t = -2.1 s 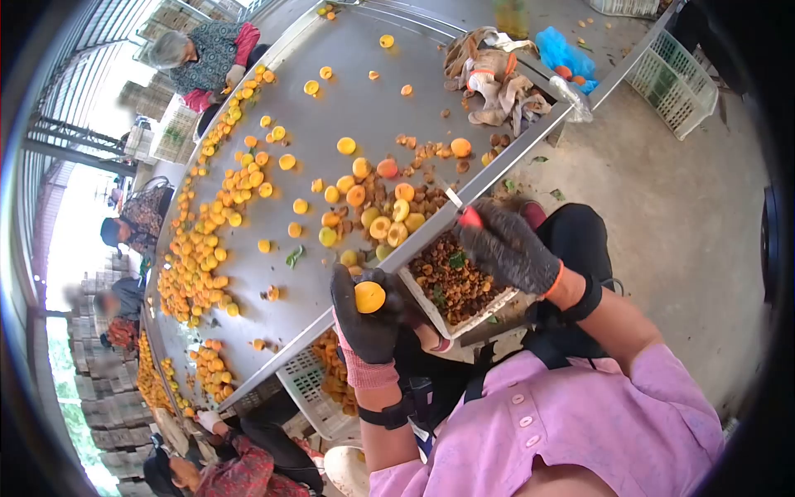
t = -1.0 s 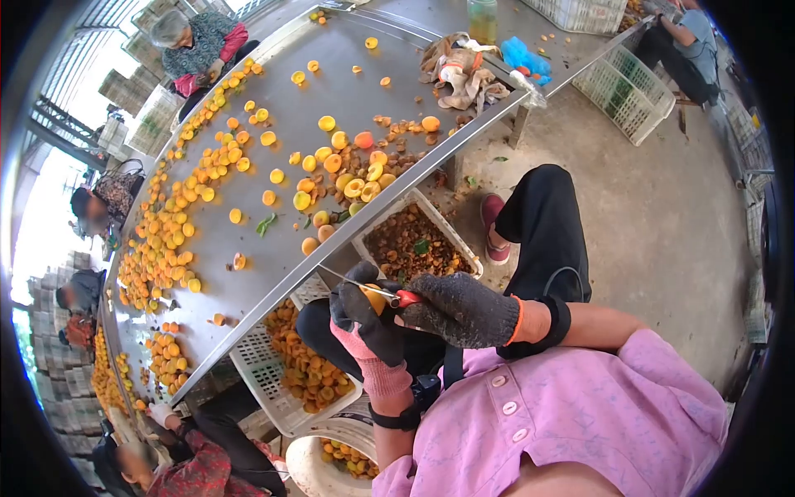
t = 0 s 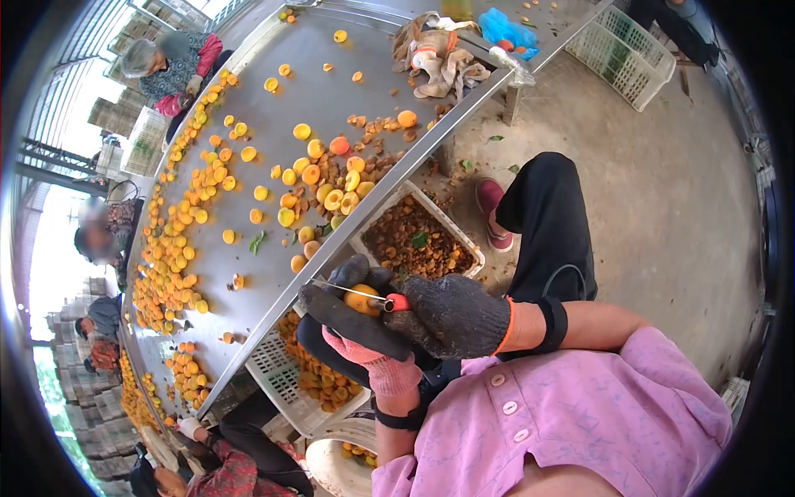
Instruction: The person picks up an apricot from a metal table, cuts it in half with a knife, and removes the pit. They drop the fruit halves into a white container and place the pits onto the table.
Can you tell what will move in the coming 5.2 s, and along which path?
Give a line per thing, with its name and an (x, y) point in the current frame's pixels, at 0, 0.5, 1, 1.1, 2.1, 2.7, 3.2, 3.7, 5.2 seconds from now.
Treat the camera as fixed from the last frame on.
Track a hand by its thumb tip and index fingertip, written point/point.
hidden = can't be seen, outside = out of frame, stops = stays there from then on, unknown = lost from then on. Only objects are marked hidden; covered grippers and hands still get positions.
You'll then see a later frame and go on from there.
red-handled curved knife: (379, 301) (364, 294) (350, 253) (365, 254) (399, 302) (398, 275) (395, 261) (361, 239) (288, 142)
yellow-orange apricot: (363, 299) (352, 289) (340, 282) (326, 275) (372, 290) (363, 261) (357, 256) hidden (295, 190)
left hand: (314, 302)/(340, 265) (306, 301)/(318, 261) (329, 263)/(295, 249) (299, 256)/(274, 238) (280, 295)/(356, 224) (374, 267)/(344, 229) (352, 269)/(336, 241) (326, 239)/(311, 221) (298, 182)/(295, 165)
right hand: (398, 336)/(405, 306) (390, 335)/(370, 306) (391, 315)/(366, 295) (418, 331)/(397, 305) (416, 348)/(408, 316) (404, 326)/(400, 291) (421, 312)/(411, 292) (382, 266)/(374, 235) (287, 160)/(292, 160)

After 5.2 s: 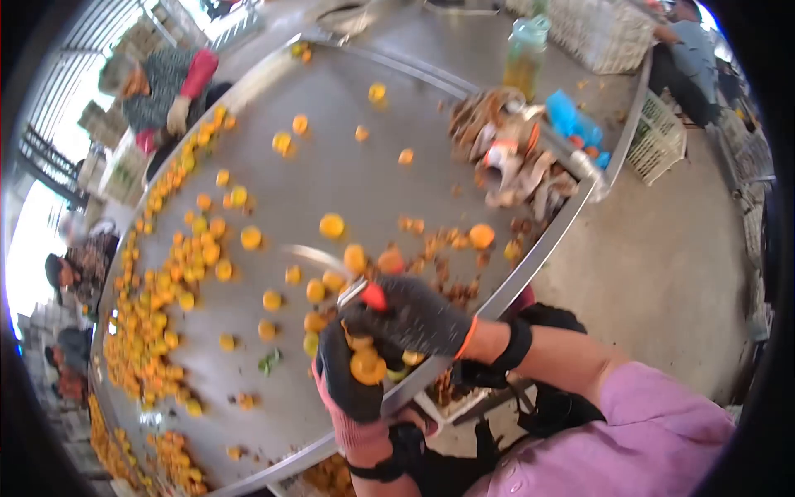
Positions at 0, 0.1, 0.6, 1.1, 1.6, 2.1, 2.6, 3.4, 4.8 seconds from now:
red-handled curved knife: (352, 283) (361, 285) (505, 286) (510, 298) (510, 299) (475, 272) (479, 247) (399, 308) (391, 302)
yellow-orange apricot: (365, 357) (360, 355) (359, 346) (387, 324) (383, 326) (375, 334) (403, 350) (321, 376) (285, 407)
left hand: (368, 344)/(360, 317) (358, 343)/(346, 322) (354, 339)/(334, 295) (404, 322)/(377, 277) (401, 322)/(379, 288) (395, 332)/(380, 299) (393, 317)/(392, 296) (322, 357)/(295, 331) (275, 392)/(264, 369)
right hand: (354, 317)/(358, 313) (368, 325)/(362, 319) (434, 320)/(443, 297) (444, 315)/(445, 293) (437, 307)/(435, 303) (421, 289)/(418, 289) (427, 253)/(430, 275) (416, 316)/(412, 299) (415, 318)/(411, 300)

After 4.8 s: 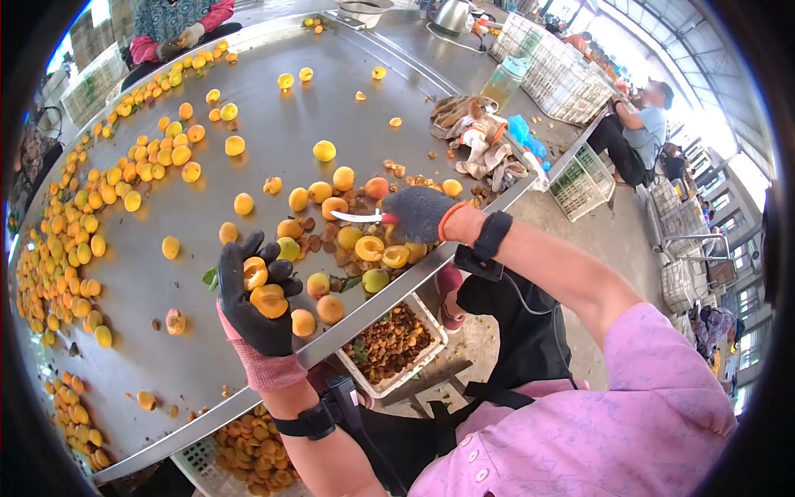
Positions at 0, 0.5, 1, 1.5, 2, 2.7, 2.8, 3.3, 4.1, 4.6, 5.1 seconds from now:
red-handled curved knife: (378, 217) (373, 244) (353, 248) (356, 237) (313, 224) (315, 228) (311, 229) (319, 207) (367, 245) (300, 198) (289, 258)
yellow-orange apricot: (263, 290) (275, 279) (268, 281) (290, 270) (329, 280) (246, 271) (243, 271) (229, 276) (265, 260) (305, 262) (246, 334)
left hand: (263, 260)/(251, 237) (283, 254)/(259, 226) (270, 254)/(253, 229) (293, 235)/(291, 222) (309, 234)/(309, 214) (198, 245)/(237, 209) (197, 247)/(239, 213) (184, 256)/(226, 221) (217, 234)/(266, 207) (324, 248)/(284, 214) (189, 337)/(214, 264)
right hand: (398, 234)/(396, 218) (399, 263)/(388, 243) (386, 260)/(364, 242) (379, 253)/(368, 229) (334, 257)/(329, 219) (339, 242)/(329, 226) (336, 244)/(325, 227) (333, 233)/(336, 205) (399, 264)/(385, 243) (313, 221)/(320, 186) (315, 299)/(302, 267)

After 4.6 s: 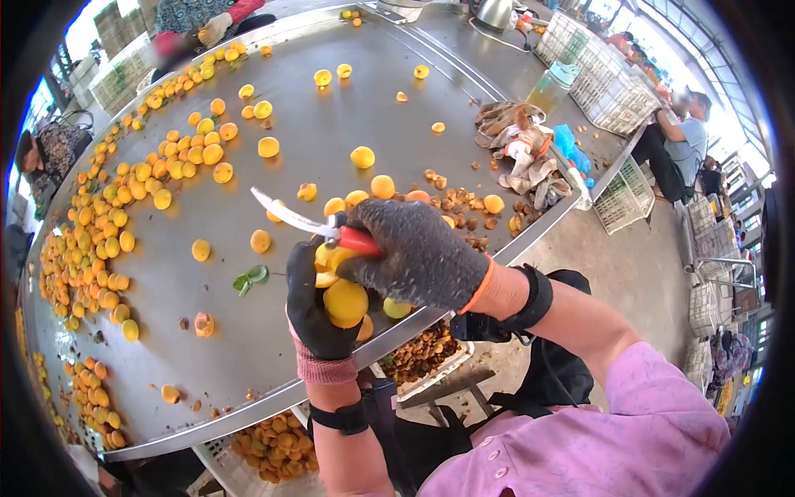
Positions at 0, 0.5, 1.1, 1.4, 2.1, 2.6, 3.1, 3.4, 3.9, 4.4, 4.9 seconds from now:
red-handled curved knife: (333, 231) (319, 312) (592, 273) (671, 193) (565, 120) (525, 138) (540, 155) (541, 150) (590, 141) (575, 142) (634, 317)
yellow-orange apricot: (337, 286) (274, 367) hidden hidden hidden hidden hidden hidden hidden hidden hidden
deep orange apricot: (493, 204) (493, 204) (493, 204) (493, 204) (493, 204) (493, 204) (493, 204) (493, 204) (493, 204) (536, 194) (548, 410)
yellow apricot: (268, 147) (268, 147) (268, 147) (268, 147) (268, 147) (268, 147) (270, 149) (340, 176) hidden hidden hidden
small yellow apricot: (277, 210) (277, 210) (277, 210) (277, 210) (277, 210) (342, 213) hidden hidden hidden hidden hidden
small orange apricot: (260, 241) (260, 241) (260, 241) (260, 241) (260, 241) (325, 222) hidden hidden hidden hidden hidden
left hand: (358, 272)/(317, 235) (218, 373)/(243, 297) outside/(248, 485) (176, 410)/(178, 387) (196, 221)/(186, 244) (325, 192)/(296, 178) (295, 109)/(273, 125) (373, 144)/(348, 142) (492, 214)/(487, 175) (550, 200)/(531, 181) (576, 401)/(538, 376)
right hand: (345, 257)/(354, 219) (343, 353)/(332, 319) (591, 294)/(556, 288) (680, 206)/(636, 208) (556, 139)/(544, 139) (520, 153)/(515, 159) (537, 165)/(539, 161) (537, 163)/(541, 153) (585, 150)/(578, 160) (574, 154)/(571, 160) (635, 345)/(636, 315)

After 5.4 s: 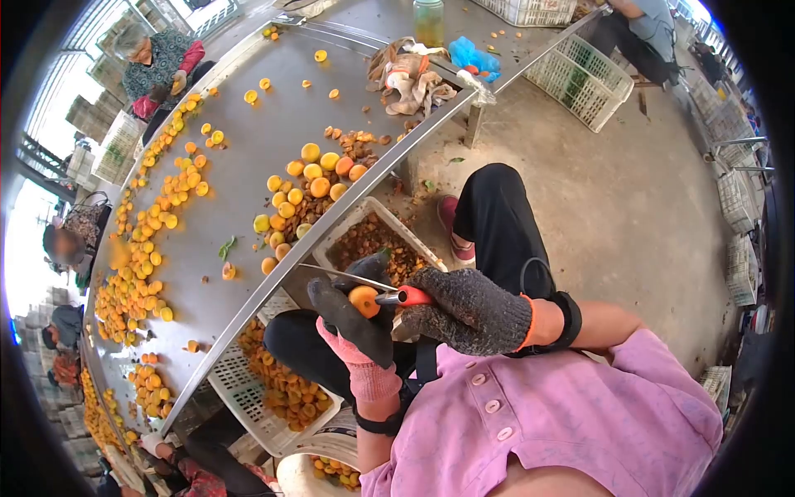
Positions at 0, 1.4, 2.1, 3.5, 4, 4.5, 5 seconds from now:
red-handled curved knife: (391, 293) (401, 256) (381, 247) (336, 268) (328, 187) (281, 131) (283, 151)
deep orange apricot: (364, 301) (357, 229) (361, 231) (300, 269) (261, 227) (278, 159) (280, 179)
left hand: (318, 285)/(370, 265) (292, 235)/(364, 198) (321, 221)/(369, 203) (304, 267)/(281, 262) (236, 235)/(250, 220) (281, 172)/(273, 146) (263, 190)/(264, 184)
right hand: (406, 328)/(411, 303) (420, 283)/(419, 273) (400, 292)/(395, 272) (355, 291)/(349, 280) (338, 218)/(324, 191) (278, 149)/(281, 148) (279, 165)/(277, 162)

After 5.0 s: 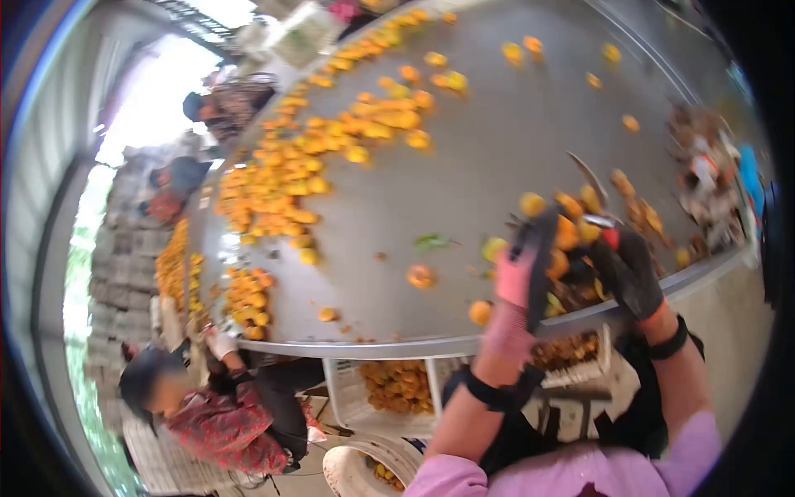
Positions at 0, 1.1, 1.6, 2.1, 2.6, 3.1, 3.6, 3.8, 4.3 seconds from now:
red-handled curved knife: (604, 224) (690, 273) (661, 271) (598, 338) (611, 317) (661, 237) (647, 235) (658, 232) (714, 200)
deep orange apricot: (564, 235) (614, 244) (595, 243) (571, 236) (578, 227) (533, 243) (366, 392) hidden hidden
left hand: (537, 237)/(537, 222) (613, 249)/(613, 222) (596, 246)/(600, 220) (574, 238)/(571, 223) (579, 218)/(577, 226) (532, 225)/(529, 227) (360, 385)/(370, 372) (347, 368)/(353, 368) (563, 275)/(560, 235)
right hand: (592, 245)/(584, 226) (660, 272)/(660, 263) (631, 273)/(630, 267) (595, 312)/(595, 293) (607, 309)/(609, 286) (637, 250)/(646, 233) (651, 252)/(655, 238) (659, 254)/(662, 236) (714, 222)/(712, 219)

